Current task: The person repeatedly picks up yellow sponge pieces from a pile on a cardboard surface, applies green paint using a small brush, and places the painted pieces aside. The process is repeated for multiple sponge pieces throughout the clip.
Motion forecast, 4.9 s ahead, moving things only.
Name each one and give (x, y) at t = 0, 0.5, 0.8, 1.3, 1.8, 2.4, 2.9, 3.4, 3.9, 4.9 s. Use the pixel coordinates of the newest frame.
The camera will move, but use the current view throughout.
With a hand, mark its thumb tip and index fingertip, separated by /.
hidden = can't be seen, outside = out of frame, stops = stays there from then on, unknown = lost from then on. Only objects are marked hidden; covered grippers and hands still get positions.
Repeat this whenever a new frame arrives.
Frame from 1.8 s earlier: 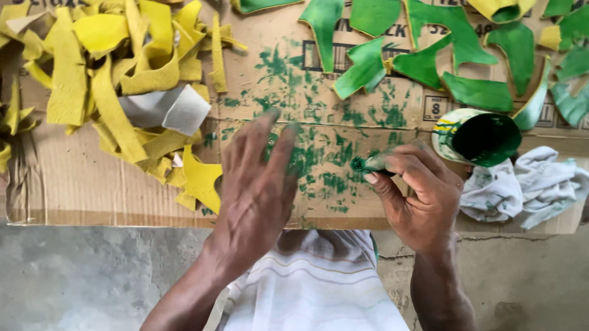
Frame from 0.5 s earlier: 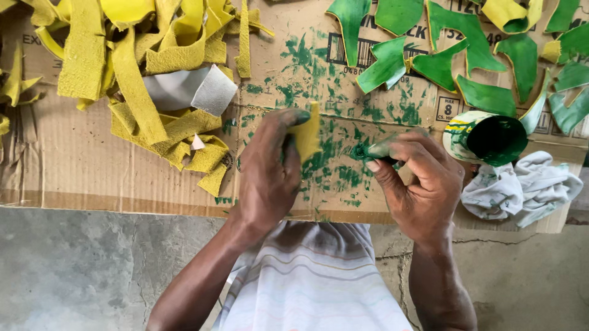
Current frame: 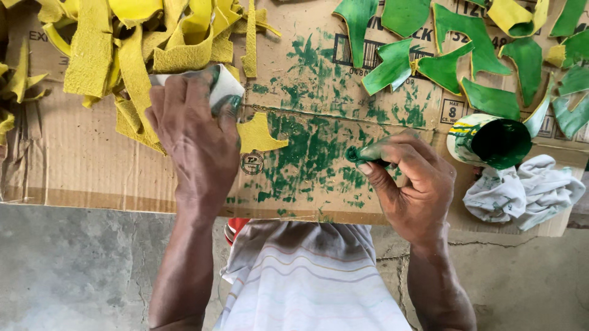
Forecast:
rectangular strip, white or green: (210, 85) (243, 96) (323, 128) (358, 138) (394, 126) (364, 154) (371, 148) (388, 143) (392, 137) (395, 144)
small green paint dauber: (356, 154) (369, 151) (424, 150) (437, 147) (438, 141) (413, 125) (414, 122) (412, 127) (422, 136) (442, 157)
left hand: (228, 102)/(210, 74) (262, 130)/(255, 105) (335, 202)/(335, 186) (367, 223)/(369, 166) (364, 183)/(396, 147) (340, 202)/(330, 198) (354, 195)/(377, 169) (351, 191)/(386, 165) (362, 180)/(391, 159) (363, 176)/(396, 148)
right hand: (358, 161)/(370, 150) (373, 157)/(384, 149) (434, 157)/(448, 148) (441, 149)/(449, 144) (445, 146)/(446, 137) (419, 131)/(422, 122) (420, 127)/(419, 120) (416, 133)/(422, 124) (491, 143)/(485, 147) (444, 165)/(452, 156)

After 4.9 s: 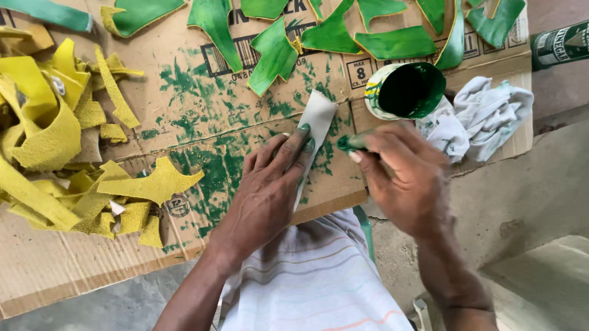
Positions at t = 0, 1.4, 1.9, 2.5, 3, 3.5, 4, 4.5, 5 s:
rectangular strip, white or green: (311, 138) (306, 158) (306, 154) (303, 158) (305, 159) (305, 158) (308, 161) (313, 158) (320, 143)
small green paint dauber: (348, 143) (328, 120) (307, 144) (297, 151) (302, 101) (302, 156) (302, 181) (307, 130) (307, 161)
left hand: (289, 184)/(309, 145) (283, 201)/(294, 165) (280, 204)/(293, 171) (280, 209)/(293, 176) (280, 211)/(292, 180) (287, 202)/(284, 165) (288, 206)/(270, 153) (305, 235)/(316, 220) (303, 195)/(303, 166)
right hand: (353, 151)/(356, 140) (329, 130)/(329, 121) (312, 142)/(310, 134) (307, 143)/(301, 132) (308, 107)/(309, 100) (304, 163)/(303, 154) (309, 183)/(304, 176) (313, 139)/(313, 129) (324, 168)/(314, 156)

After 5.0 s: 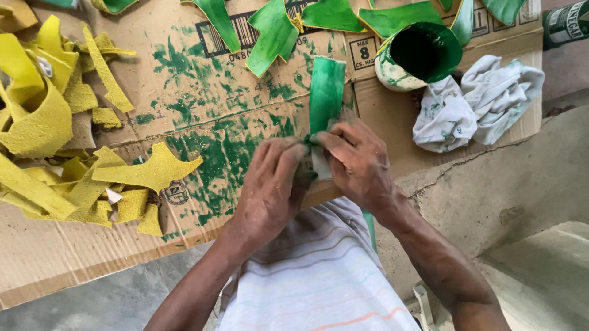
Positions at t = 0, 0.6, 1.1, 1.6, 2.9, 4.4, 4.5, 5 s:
small green paint dauber: (309, 140) (319, 172) (321, 176) (331, 123) (328, 127) (427, 53) (435, 41) (329, 137)
left hand: (306, 175)/(306, 144) (293, 164)/(287, 112) (299, 167)/(289, 113) (308, 173)/(293, 111) (308, 175)/(291, 113) (311, 177)/(298, 105) (312, 178)/(298, 106) (308, 174)/(294, 111)
right hand: (327, 147)/(317, 134) (334, 179)/(324, 171) (342, 186)/(327, 175) (333, 136)/(333, 125) (333, 132)/(331, 121) (435, 51)/(434, 54) (452, 43)/(445, 41) (334, 141)/(334, 133)

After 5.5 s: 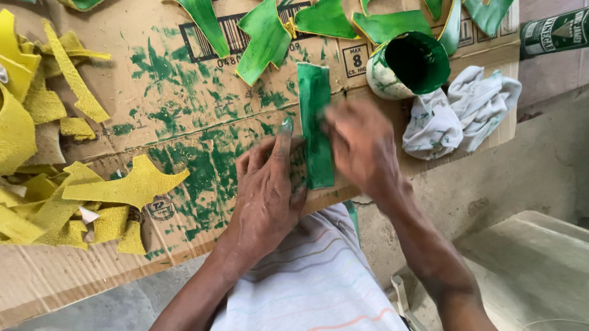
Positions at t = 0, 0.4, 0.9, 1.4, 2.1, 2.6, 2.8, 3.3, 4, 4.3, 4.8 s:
rectangular strip, white or green: (315, 126) (316, 126) (316, 129) (319, 124) (314, 129) (317, 129) (320, 127) (322, 128) (326, 132) (323, 131) (321, 132)
small green paint dauber: (323, 116) (321, 76) (313, 104) (338, 81) (320, 77) (319, 124) (327, 177) (394, 146) (384, 118) (379, 104) (328, 57)
right hand: (328, 124)/(327, 108) (325, 87)/(328, 76) (318, 114)/(315, 101) (339, 91)/(346, 85) (324, 83)/(332, 75) (334, 127)/(325, 120) (334, 181)/(328, 175) (408, 151)/(418, 150) (427, 46)/(428, 56) (384, 114)/(388, 111) (335, 67)/(338, 52)

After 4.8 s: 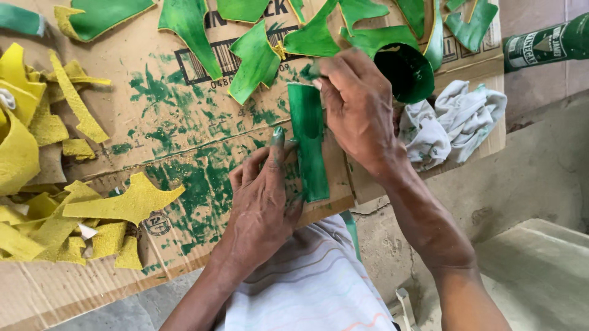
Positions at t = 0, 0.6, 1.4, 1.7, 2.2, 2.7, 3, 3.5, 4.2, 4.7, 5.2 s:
rectangular strip, white or green: (308, 143) (305, 141) (308, 137) (310, 141) (310, 139) (308, 144) (305, 138) (301, 143) (300, 134) stops
small green paint dauber: (312, 72) (312, 106) (318, 148) (318, 189) (309, 177) (301, 183) (295, 152) (288, 136) (284, 70) (301, 164) (289, 73)
left hand: (297, 200)/(274, 132) (295, 198)/(273, 134) (298, 198)/(283, 136) (294, 194)/(284, 142) (278, 195)/(280, 141) (295, 195)/(272, 135) (292, 197)/(270, 137) (290, 197)/(267, 141) (290, 196)/(279, 141) (289, 199)/(277, 140) (288, 200)/(277, 147)
right hand: (319, 81)/(321, 68) (316, 112)/(317, 103) (332, 159)/(333, 152) (318, 192)/(318, 187) (309, 182)/(312, 176) (315, 189)/(310, 179) (314, 160)/(302, 146) (311, 143)/(296, 130) (285, 67)/(290, 60) (311, 171)/(306, 159) (295, 70)/(297, 61)

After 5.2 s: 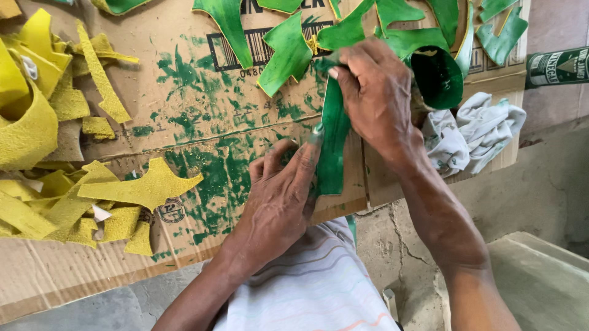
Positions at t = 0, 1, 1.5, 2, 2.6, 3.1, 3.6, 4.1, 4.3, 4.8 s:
rectangular strip, white or green: (334, 131) (348, 143) (349, 143) (348, 141) (340, 139) (340, 140) (349, 143) (367, 134) (379, 126) (401, 149)
small green paint dauber: (327, 65) (326, 180) (328, 199) (341, 196) (342, 93) (346, 83) (340, 200) (390, 216) (423, 207) (547, 119)
open can of green paint: (433, 79) (433, 79) (433, 79) (433, 79) (423, 78) (437, 62) stops
left hand: (309, 195)/(312, 142) (311, 199)/(324, 143) (316, 200)/(321, 135) (320, 202)/(325, 138) (312, 199)/(320, 137) (316, 203)/(318, 138) (312, 201)/(314, 135) (362, 143)/(325, 79) (385, 154)/(366, 82) (383, 178)/(400, 123)
right hand: (333, 63)/(337, 54) (339, 188)/(332, 177) (343, 212)/(336, 203) (348, 201)/(346, 193) (348, 96)/(351, 86) (355, 85)/(356, 75) (349, 204)/(348, 194) (396, 220)/(408, 211) (430, 209)/(435, 204) (561, 114)/(556, 116)

